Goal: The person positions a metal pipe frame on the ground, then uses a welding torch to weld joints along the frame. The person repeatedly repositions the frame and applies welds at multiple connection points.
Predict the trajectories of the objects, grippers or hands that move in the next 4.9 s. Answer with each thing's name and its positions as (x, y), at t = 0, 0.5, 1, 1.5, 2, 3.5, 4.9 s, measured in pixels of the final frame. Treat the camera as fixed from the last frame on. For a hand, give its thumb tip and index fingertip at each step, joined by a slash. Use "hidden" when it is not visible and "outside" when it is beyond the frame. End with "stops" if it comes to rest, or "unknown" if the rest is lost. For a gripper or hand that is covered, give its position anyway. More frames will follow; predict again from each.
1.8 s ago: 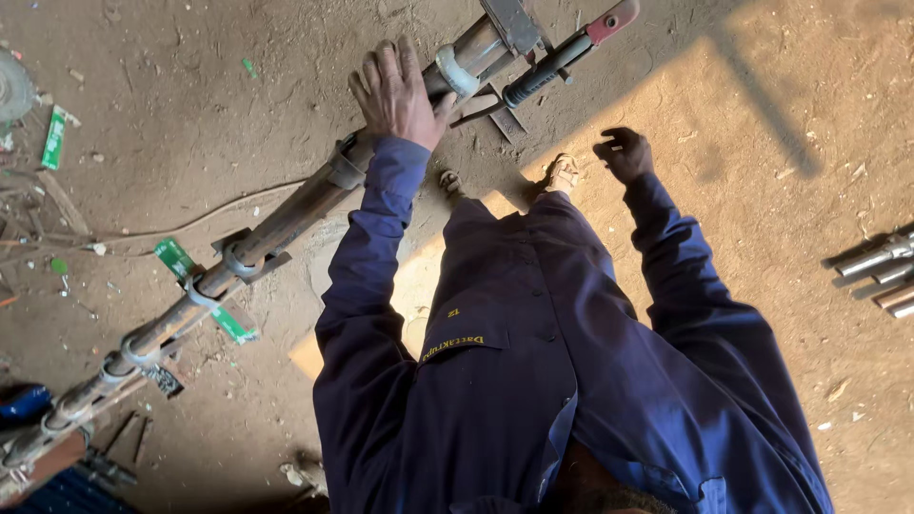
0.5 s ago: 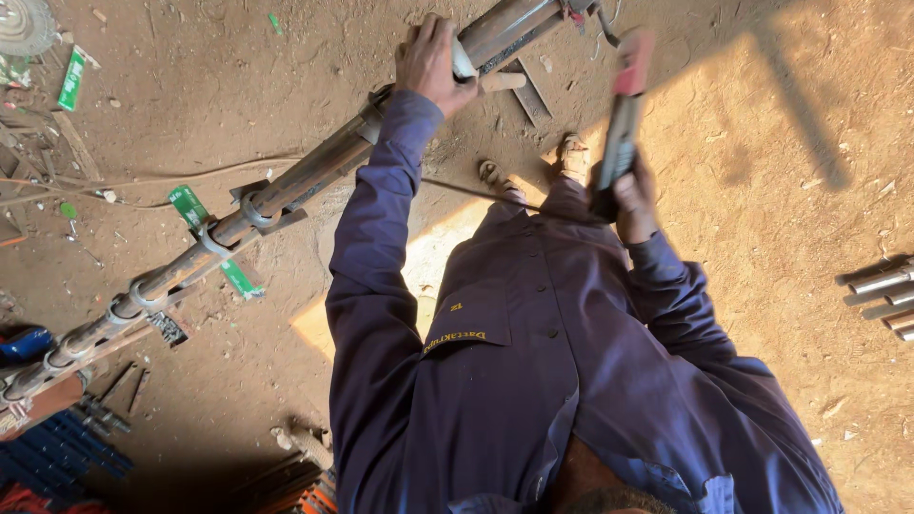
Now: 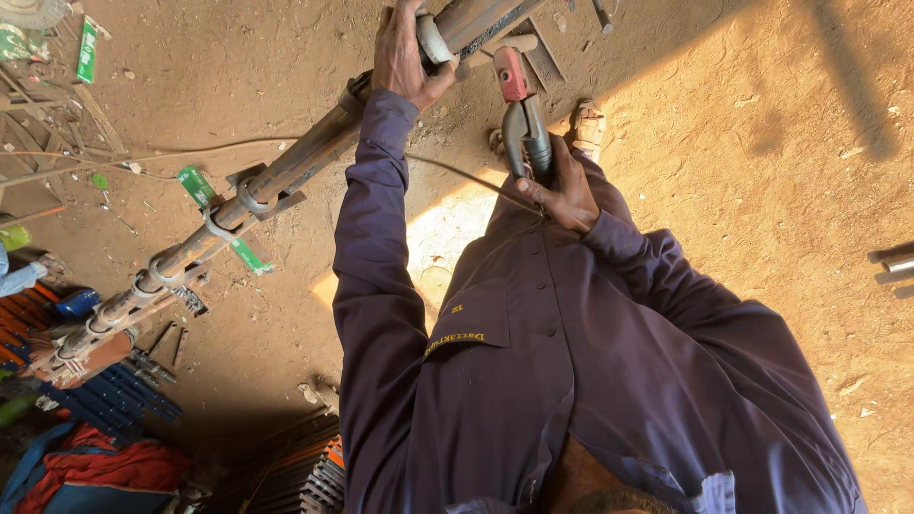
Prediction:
red and black welding electrode holder: (523, 117) (509, 120) (507, 124) (504, 124) (500, 123) stops
long steel pipe with collars: (288, 168) (282, 174) (284, 177) (283, 178) (279, 177) (267, 184) (270, 185)
right hand: (516, 184)/(539, 137) (501, 188)/(526, 141) (499, 192)/(522, 147) (494, 190)/(517, 150) (491, 187)/(513, 148) stops

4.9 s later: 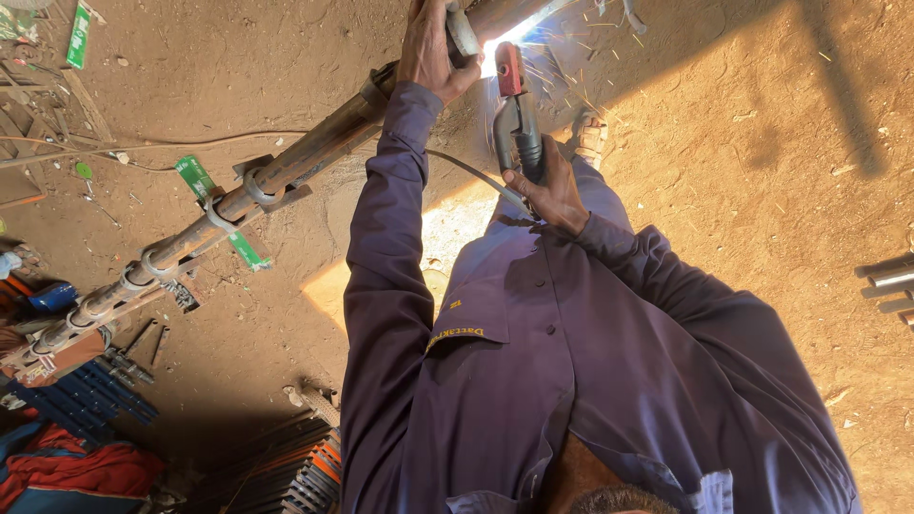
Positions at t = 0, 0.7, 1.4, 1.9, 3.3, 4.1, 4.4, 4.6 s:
red and black welding electrode holder: (517, 111) (578, 133) (607, 69) outside outside outside outside outside
long steel pipe with collars: (293, 164) (294, 170) (223, 167) outside stops
black welding cable: (466, 167) (474, 179) (493, 165) (547, 156) (604, 163) stops
left hand: (477, 50)/outside (466, 63)/(442, 0) (485, 81)/(458, 53) (566, 154)/(551, 167) (601, 159)/(595, 187) stops
right hand: (505, 175)/(524, 144) (560, 190)/(572, 159) (610, 169)/(614, 116) outside outside outside outside outside

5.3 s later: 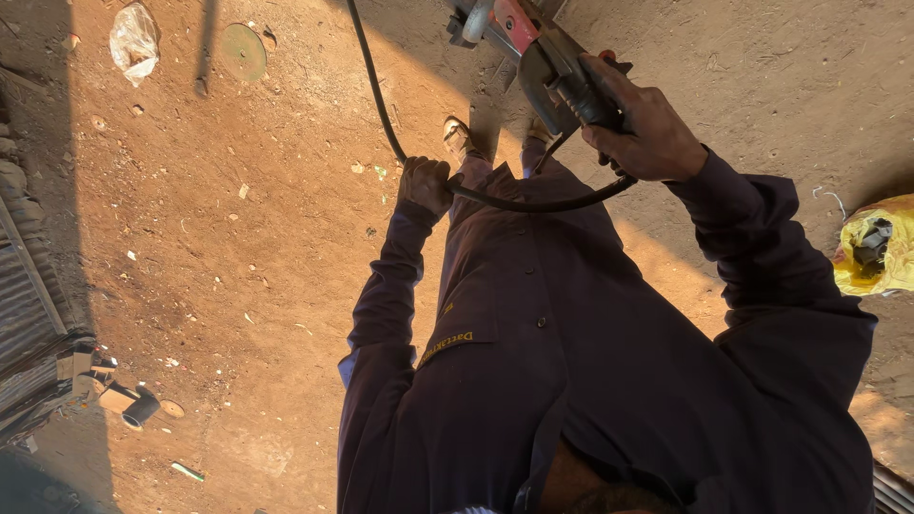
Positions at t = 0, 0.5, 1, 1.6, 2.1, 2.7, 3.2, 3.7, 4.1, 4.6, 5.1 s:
red and black welding electrode holder: (554, 71) (543, 70) (542, 68) (540, 62) (540, 62) (592, 71) (618, 108) (633, 113) (475, 92) (425, 55) outside
black welding cable: (457, 188) (451, 191) (451, 190) (450, 189) (450, 189) (452, 189) (457, 193) (474, 174) (379, 31) outside outside
left hand: (467, 174)/(440, 184) (459, 176)/(438, 187) (462, 179)/(440, 186) (459, 177)/(437, 183) (460, 176)/(439, 182) (460, 174)/(439, 181) (466, 176)/(442, 185) (487, 146)/(474, 144) (414, 141)/(403, 114) outside outside
right hand: (588, 133)/(582, 53) (578, 130)/(573, 52) (575, 131)/(573, 50) (574, 125)/(571, 43) (574, 124)/(570, 42) (590, 124)/(592, 66) (613, 166)/(610, 113) (653, 215)/(599, 143) (451, 177)/(472, 106) (420, 110)/(451, 66) (389, 26)/(423, 11)

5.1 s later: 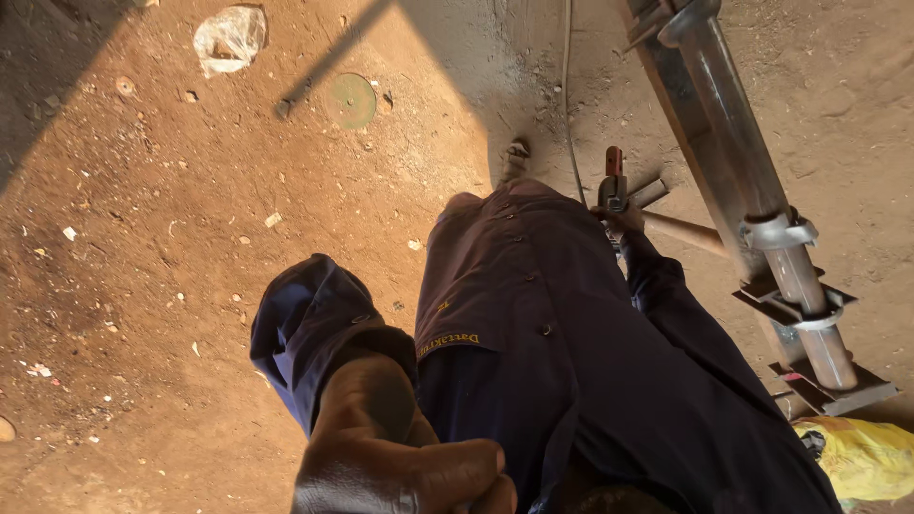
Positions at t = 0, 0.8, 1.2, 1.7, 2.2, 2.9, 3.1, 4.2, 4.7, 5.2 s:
red and black welding electrode holder: (614, 186) (553, 191) (510, 203) (496, 210) (520, 258) (545, 290) (547, 284) (537, 300) (541, 287) (525, 290)
thin welding electrode rod: hidden hidden hidden outside (453, 56) (508, 166) (502, 194) (544, 201) (586, 213) (562, 180)
black welding cable: (567, 121) (546, 84) (520, 74) (543, 109) (544, 157) (532, 219) (528, 244) (511, 225) (511, 224) (503, 234)
left hand: (481, 504)/(469, 499) outside outside (383, 36)/(374, 26) (369, 74)/(360, 78) (556, 172)/(568, 179) (538, 224)/(545, 231) (558, 212)/(562, 220) (618, 220)/(626, 225) (556, 202)/(574, 216)
right hand: (586, 202)/(605, 196) (521, 200)/(536, 207) (478, 209)/(501, 214) (469, 218)/(496, 221) (496, 262)/(508, 254) (514, 287)/(532, 294) (518, 285)/(544, 301) (520, 291)/(523, 289) (516, 280)/(520, 293) (503, 296)/(516, 283)

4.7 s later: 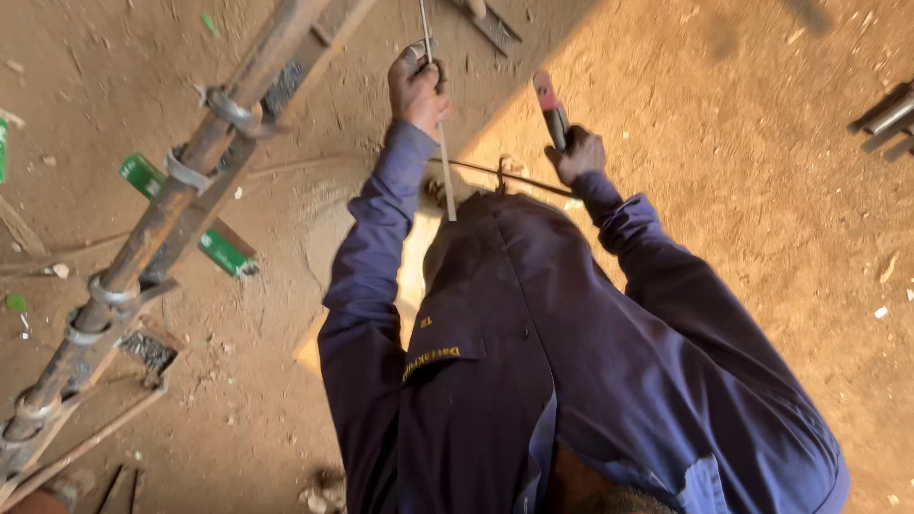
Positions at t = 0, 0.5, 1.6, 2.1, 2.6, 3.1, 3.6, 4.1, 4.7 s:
red and black welding electrode holder: (553, 114) (547, 143) (581, 162) (604, 211) (598, 181) (597, 135) (523, 166) (497, 194) (503, 220)
long steel pipe with collars: (179, 186) (179, 186) (179, 186) (156, 168) (257, 102) (308, 70) stops
thin welding electrode rod: (437, 107) (414, 142) (486, 88) (623, 114) (582, 80) (554, 42) (474, 108) (440, 138) (467, 136)
black welding cable: (486, 170) (487, 185) (456, 174) (440, 163) (448, 170) (388, 199) (360, 209) (369, 222) (359, 197)
left hand: (434, 68)/(437, 56) (439, 139)/(447, 115) (391, 54)/(357, 10) outside unknown
right hand: (547, 149)/(566, 138) (556, 170)/(543, 154) (565, 187)/(580, 176) (580, 198)/(582, 209) (574, 178)/(577, 189) (582, 137)/(592, 148) (502, 171)/(517, 182) (478, 202)/(495, 214) (485, 220)/(494, 225)

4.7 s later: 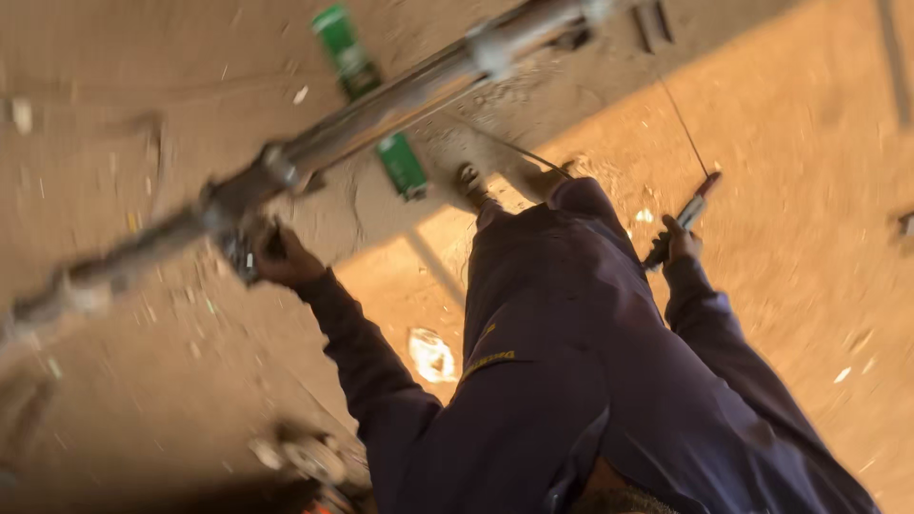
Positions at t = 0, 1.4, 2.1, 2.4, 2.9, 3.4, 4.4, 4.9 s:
red and black welding electrode holder: (684, 217) (732, 214) (775, 199) (783, 176) (763, 137) (769, 146) (764, 125) (760, 128)
long steel pipe with collars: (336, 136) (466, 41) (455, 41) outside (470, 48) (435, 67) (459, 48) (460, 40)
thin welding electrode rod: (681, 121) (761, 132) (858, 94) (858, 46) (831, 13) (830, 41) outside outside
black welding cable: (514, 147) (585, 121) (634, 128) (658, 128) (627, 122) (627, 151) (635, 145) (636, 148)
left hand: (280, 225)/(273, 222) outside outside outside outside outside (561, 25)/outside (563, 20)/outside
right hand: (665, 212)/(665, 219) (716, 199)/(706, 216) (732, 200)/(750, 201) (715, 195)/(757, 194) (683, 169)/(754, 171) (689, 171)/(740, 178) (686, 153)/(740, 160) (684, 154)/(732, 154)

